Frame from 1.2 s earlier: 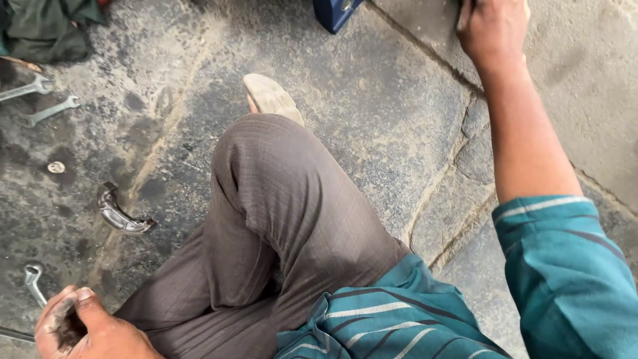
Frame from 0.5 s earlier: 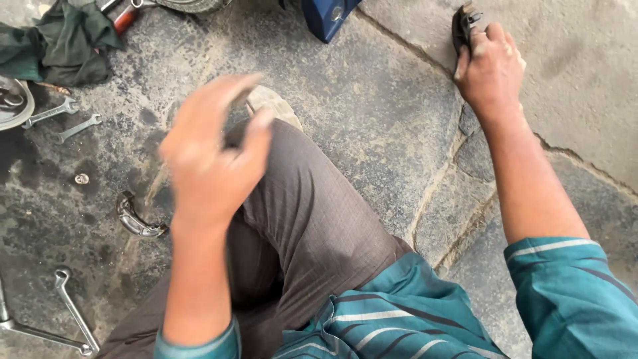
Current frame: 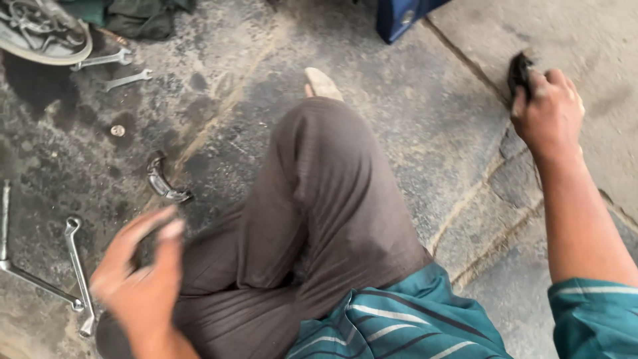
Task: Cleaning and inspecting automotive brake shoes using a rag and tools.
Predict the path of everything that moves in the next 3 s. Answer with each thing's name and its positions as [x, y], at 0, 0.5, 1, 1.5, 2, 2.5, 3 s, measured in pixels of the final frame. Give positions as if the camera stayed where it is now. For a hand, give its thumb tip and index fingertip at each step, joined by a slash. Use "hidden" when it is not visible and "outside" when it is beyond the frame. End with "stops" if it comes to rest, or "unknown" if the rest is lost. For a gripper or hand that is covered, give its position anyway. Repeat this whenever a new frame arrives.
dark curved brake shoe: [519, 75] [504, 36] [138, 85] [165, 125] [151, 131] [76, 147] [70, 139]
shiny curved brake shoe: [161, 183] [161, 183] [161, 183] [167, 179] [151, 180] [155, 182] [123, 190]
small piece of sandpaper: [148, 246] [105, 301] hidden hidden hidden hidden hidden
left hand: [186, 221]/[181, 214] [109, 279]/[103, 280] [168, 187]/[115, 180] [177, 191]/[137, 172] [166, 190]/[126, 178] [176, 193]/[141, 185] [136, 200]/[108, 200]
right hand: [523, 94]/[529, 87] [503, 68]/[512, 55] [168, 81]/[152, 62] [184, 129]/[183, 117] [157, 135]/[161, 121] [90, 147]/[104, 157] [82, 141]/[98, 150]

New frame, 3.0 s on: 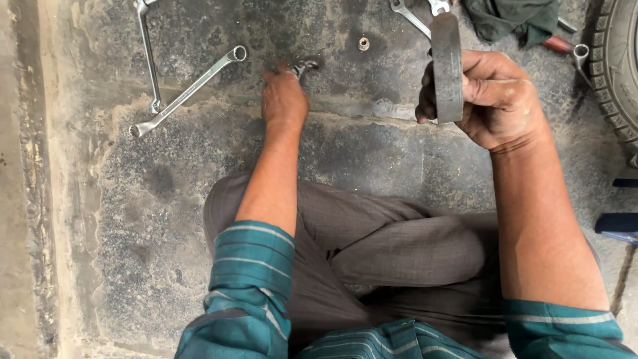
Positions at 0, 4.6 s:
dark curved brake shoe: [447, 68] [136, 92]
shiny curved brake shoe: [298, 72] [315, 87]
left hand: [293, 88]/[277, 62] [99, 72]/[116, 85]
right hand: [468, 89]/[434, 89] [334, 133]/[338, 132]

